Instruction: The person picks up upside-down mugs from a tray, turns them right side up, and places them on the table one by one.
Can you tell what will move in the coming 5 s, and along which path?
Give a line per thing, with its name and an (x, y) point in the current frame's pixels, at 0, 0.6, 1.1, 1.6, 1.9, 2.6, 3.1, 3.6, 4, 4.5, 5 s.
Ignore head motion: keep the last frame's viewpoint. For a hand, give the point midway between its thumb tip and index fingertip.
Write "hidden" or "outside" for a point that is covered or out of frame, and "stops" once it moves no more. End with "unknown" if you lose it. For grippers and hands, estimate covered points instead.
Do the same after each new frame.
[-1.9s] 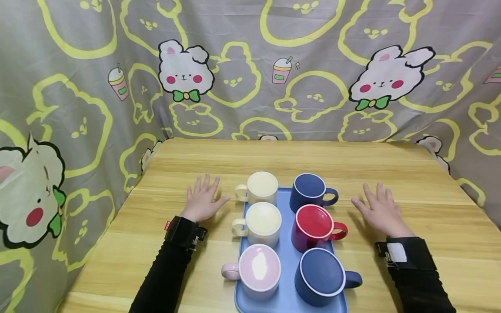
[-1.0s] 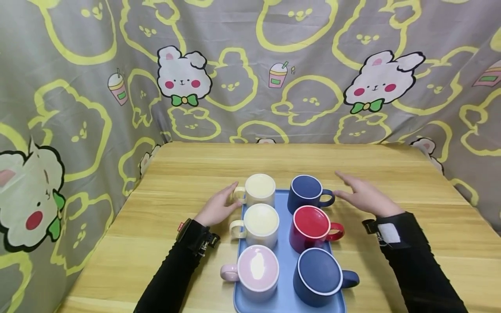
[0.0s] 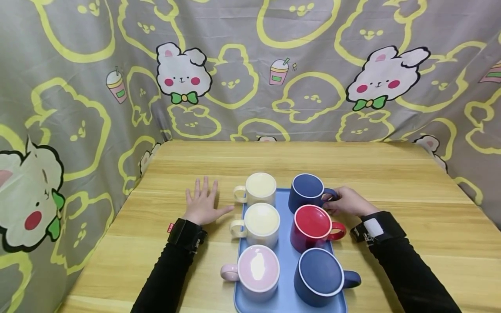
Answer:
dark blue mug: (307, 192) (305, 192) (310, 190) (317, 178) (311, 175) (294, 183) (296, 174) (233, 150) (202, 160) (197, 165) (198, 163)
right hand: (329, 208) (330, 205) (339, 189) (333, 161) (322, 158) (302, 165) (312, 149) (353, 175) (350, 192) (352, 194) unknown

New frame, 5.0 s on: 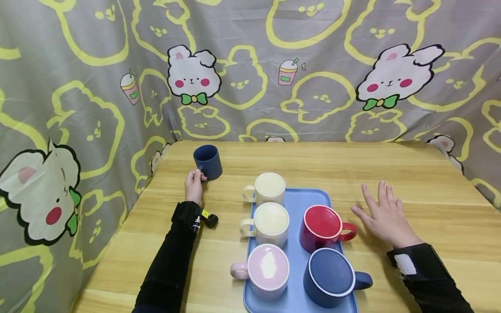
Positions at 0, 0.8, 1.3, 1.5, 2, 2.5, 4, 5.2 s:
red mug: (321, 229) (321, 229) (321, 229) (321, 229) (317, 226) (334, 213) (308, 199) (237, 162)
left hand: (204, 172) (203, 172) (222, 205) (225, 207) (222, 206) (224, 206) (315, 176) (237, 163)

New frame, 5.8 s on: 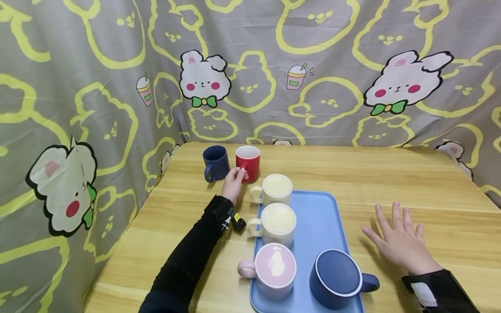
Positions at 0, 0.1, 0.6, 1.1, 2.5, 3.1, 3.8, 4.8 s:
dark blue mug: (336, 278) (336, 278) (336, 278) (336, 278) (335, 276) (340, 266) (345, 234) (324, 230)
left hand: (250, 171) (250, 172) (249, 171) (239, 187) (223, 213) (225, 212) (323, 209) (328, 205)
right hand: (377, 216) (378, 216) (377, 218) (379, 219) (367, 294) (372, 260) (352, 220) (346, 197)

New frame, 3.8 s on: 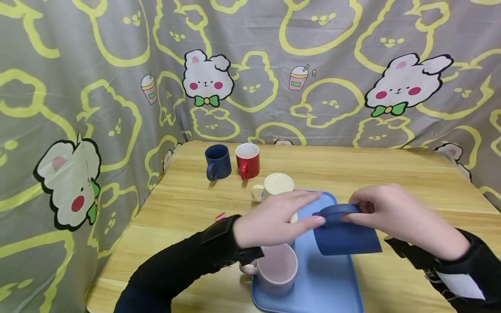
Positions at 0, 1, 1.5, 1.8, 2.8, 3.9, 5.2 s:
dark blue mug: (347, 232) (327, 228) (311, 165) (296, 150) (286, 160) stops
left hand: (326, 207) (331, 203) (301, 146) (294, 140) (291, 163) (287, 175) (227, 215)
right hand: (354, 218) (349, 195) (383, 206) (385, 228) (394, 240) (390, 240) (385, 239)

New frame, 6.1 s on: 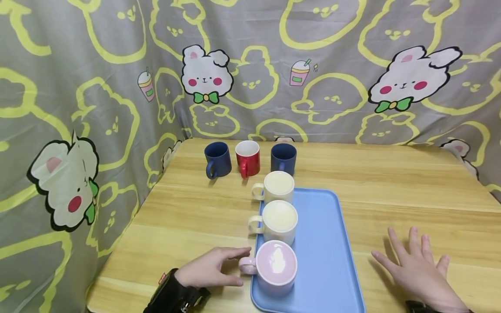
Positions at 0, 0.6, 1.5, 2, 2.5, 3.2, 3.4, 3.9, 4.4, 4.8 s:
cream mug: (278, 188) (278, 188) (281, 187) (282, 190) (281, 177) (284, 178) (285, 177) (299, 165) (325, 164) (325, 165)
left hand: (253, 266) (244, 205) (262, 194) (268, 177) (281, 158) (291, 158) (291, 156) (278, 165) (255, 210) (246, 217)
right hand: (390, 237) (388, 236) (391, 237) (400, 206) (322, 158) (291, 162) (293, 160) (319, 159) (337, 164) (334, 169)

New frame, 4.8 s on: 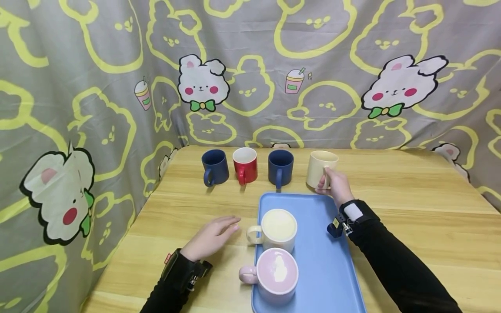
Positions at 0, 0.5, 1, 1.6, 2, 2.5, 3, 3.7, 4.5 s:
cream mug: (279, 230) (279, 230) (279, 230) (279, 230) (279, 230) (280, 229) (294, 234) (295, 227) (295, 224)
left hand: (244, 224) (225, 222) unknown
right hand: (330, 174) (326, 179) (326, 180) (350, 180) (403, 205) (382, 225) (354, 215) (346, 214) (312, 209)

